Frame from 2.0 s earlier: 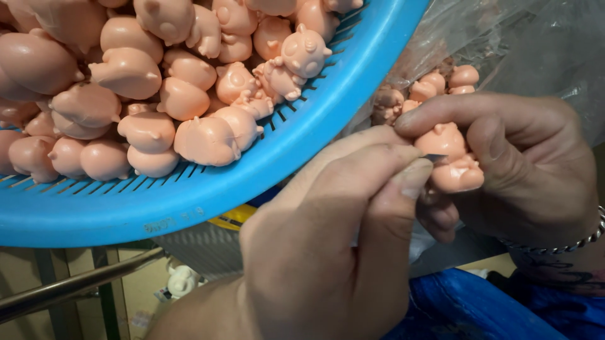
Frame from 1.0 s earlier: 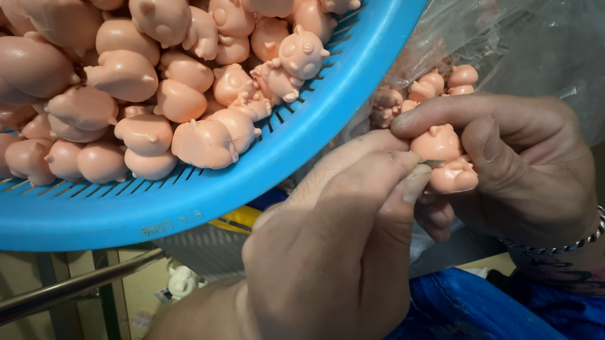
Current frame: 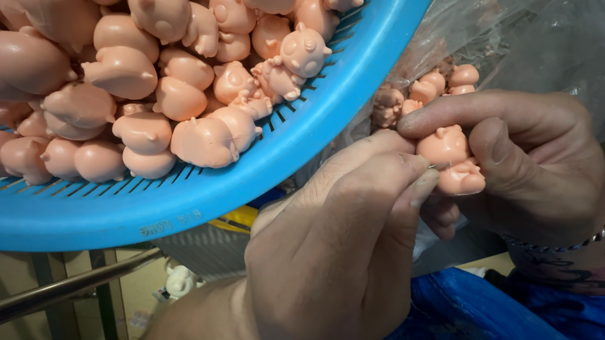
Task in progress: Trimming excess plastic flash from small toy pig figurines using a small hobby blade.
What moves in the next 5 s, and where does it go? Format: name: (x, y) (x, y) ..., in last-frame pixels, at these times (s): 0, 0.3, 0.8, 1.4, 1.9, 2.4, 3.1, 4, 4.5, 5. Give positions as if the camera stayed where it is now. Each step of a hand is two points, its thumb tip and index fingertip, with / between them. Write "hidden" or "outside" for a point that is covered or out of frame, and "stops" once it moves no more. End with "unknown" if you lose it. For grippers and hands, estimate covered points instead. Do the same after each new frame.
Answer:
small hobby knife: (431, 167) (433, 164) (433, 170) (443, 187) (447, 186) (400, 216) (418, 193) (434, 183) stops
pink toy pig figurine: (452, 161) (451, 159) (449, 161) (446, 167) (454, 171) (465, 158) (465, 170) (471, 163) stops
left hand: (446, 192)/(446, 188) (449, 193)/(446, 189) (436, 188)/(431, 183) (441, 191)/(437, 188) (439, 192)/(431, 181) (439, 209)/(455, 197) (396, 210)/(401, 190) (415, 203)/(409, 183) (417, 198)/(414, 184) (418, 201)/(415, 184)
right hand: (492, 134)/(411, 129) (492, 133)/(412, 126) (482, 134)/(411, 129) (475, 141)/(413, 137) (493, 152)/(425, 139) (507, 128)/(434, 120) (483, 204)/(485, 128) (496, 202)/(480, 118) (492, 199)/(476, 123) (487, 203)/(471, 129)

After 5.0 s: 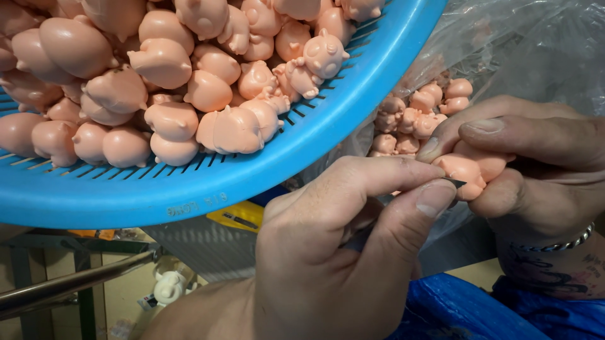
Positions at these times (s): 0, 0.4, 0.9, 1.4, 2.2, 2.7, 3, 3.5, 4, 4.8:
small hobby knife: (455, 182) (453, 185) (463, 195) (469, 196) (470, 191) (474, 179) (462, 159) (469, 160) (522, 220) (495, 201)
pink toy pig figurine: (472, 171) (470, 171) (471, 170) (473, 169) (476, 163) (489, 135) (492, 144) (495, 157) (558, 205) (496, 189)
left hand: (439, 195)/(435, 179) (443, 202)/(436, 181) (450, 210)/(443, 190) (453, 209)/(444, 188) (454, 207)/(447, 185) (459, 195)/(456, 172) (437, 173)/(430, 148) (451, 171)/(450, 140) (507, 230)/(498, 205) (479, 215)/(471, 191)
right hand: (489, 207)/(475, 138) (483, 204)/(477, 138) (493, 201)/(474, 135) (490, 197)/(478, 135) (498, 197)/(483, 129) (539, 147)/(510, 101) (468, 143)/(450, 129) (548, 95)/(474, 166) outside/(525, 188) (541, 181)/(489, 176)

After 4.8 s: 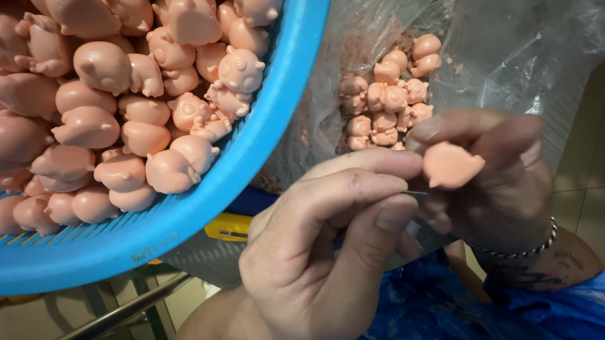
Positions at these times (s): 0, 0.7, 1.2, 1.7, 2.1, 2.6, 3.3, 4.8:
small hobby knife: (413, 194) (375, 176) (380, 175) (385, 175) (389, 177) (386, 172) (393, 174) (387, 180)
pink toy pig figurine: (451, 165) (417, 156) (420, 171) (421, 171) (422, 170) (422, 170) (423, 170) (415, 164)
left hand: (399, 210)/(388, 187) (362, 194)/(362, 170) (366, 193)/(366, 171) (373, 192)/(367, 172) (380, 191)/(370, 174) (376, 187)/(365, 168) (383, 189)/(373, 167) (374, 201)/(366, 178)
right hand: (493, 150)/(445, 152) (442, 194)/(411, 137) (419, 196)/(407, 155) (415, 195)/(404, 156) (417, 199)/(405, 156) (415, 199)/(402, 153) (414, 198)/(401, 153) (425, 192)/(429, 118)

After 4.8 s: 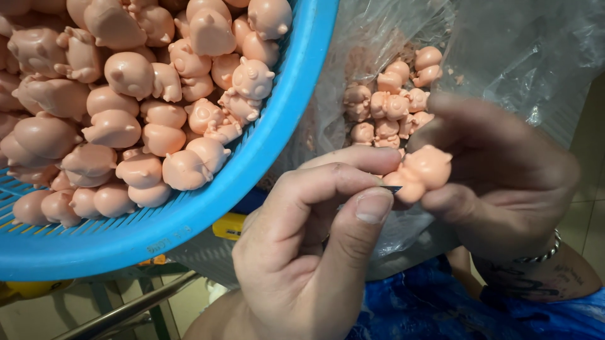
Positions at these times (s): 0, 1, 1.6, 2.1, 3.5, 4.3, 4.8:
small hobby knife: (391, 189) (402, 218) (409, 222) (412, 220) (417, 214) (409, 202) (409, 200)
pink toy pig figurine: (420, 174) (459, 161) (464, 171) (469, 175) (456, 187) (446, 179) (438, 144)
left hand: (379, 209)/(371, 187) (389, 230)/(374, 208) (398, 233)/(383, 217) (398, 229)/(382, 215) (448, 206)/(445, 207) (436, 202)/(438, 198) (418, 219)/(401, 203)
right hand: (429, 201)/(433, 130) (474, 193)/(486, 129) (480, 211)/(511, 148) (486, 203)/(501, 127) (493, 188)/(439, 144) (477, 176)/(421, 141) (447, 146)/(438, 86)

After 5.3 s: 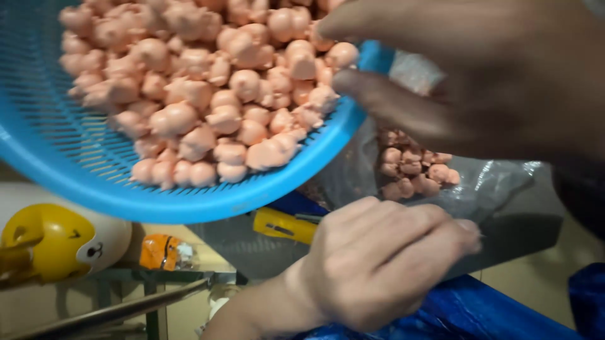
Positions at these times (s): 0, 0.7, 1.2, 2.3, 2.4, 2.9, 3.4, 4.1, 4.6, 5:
small hobby knife: hidden hidden (387, 179) (381, 176) (381, 177) (372, 188) (373, 192) (361, 190) (377, 166) (382, 164)
pink toy pig figurine: (272, 152) (431, 148) (415, 175) (405, 176) (413, 172) (440, 167) (427, 165) (420, 167) (413, 162) (416, 167)
left hand: (460, 241)/(470, 230) (399, 213)/(393, 191) (373, 188)/(377, 188) (366, 185)/(378, 188) (363, 188)/(373, 183) (410, 198)/(400, 188) (409, 194)/(403, 184) (408, 163)/(408, 158) (405, 178)/(392, 171) (403, 180)/(394, 163)
right hand: (427, 99)/(421, 54) (455, 159)/(413, 115) (421, 196)/(425, 152) (408, 190)/(415, 157) (425, 198)/(416, 152) (458, 198)/(430, 124) (454, 186)/(421, 135) (441, 188)/(407, 137) (433, 176)/(398, 131) (437, 181)/(404, 140)

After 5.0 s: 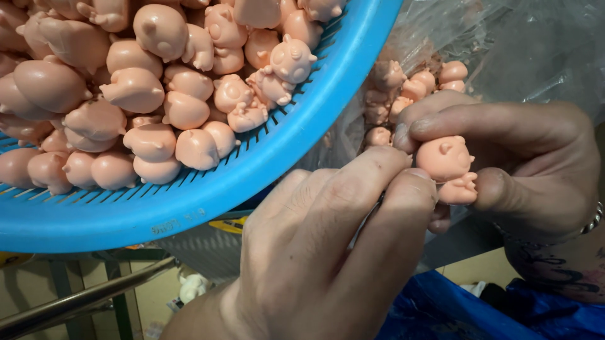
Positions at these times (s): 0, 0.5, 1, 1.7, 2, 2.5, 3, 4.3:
small hobby knife: (412, 165) (440, 187) (392, 201) (434, 189) (420, 187) (419, 185) (435, 177) hidden
pink toy pig figurine: (448, 170) (448, 159) (473, 149) (454, 168) (451, 172) (458, 164) (462, 159) (455, 169)
left hand: (438, 187)/(432, 166) (433, 201)/(435, 174) (446, 193)/(444, 179) (409, 195)/(418, 180) (394, 201)/(408, 176) (392, 192)/(395, 165) (427, 185)/(424, 159) (420, 178)/(420, 160)
right hand: (466, 186)/(424, 135) (464, 181)/(445, 103) (481, 192)/(456, 90) (450, 209)/(453, 120) (447, 206)/(456, 129) (454, 191)/(475, 127) (458, 195)/(454, 116) (447, 205)/(446, 125)

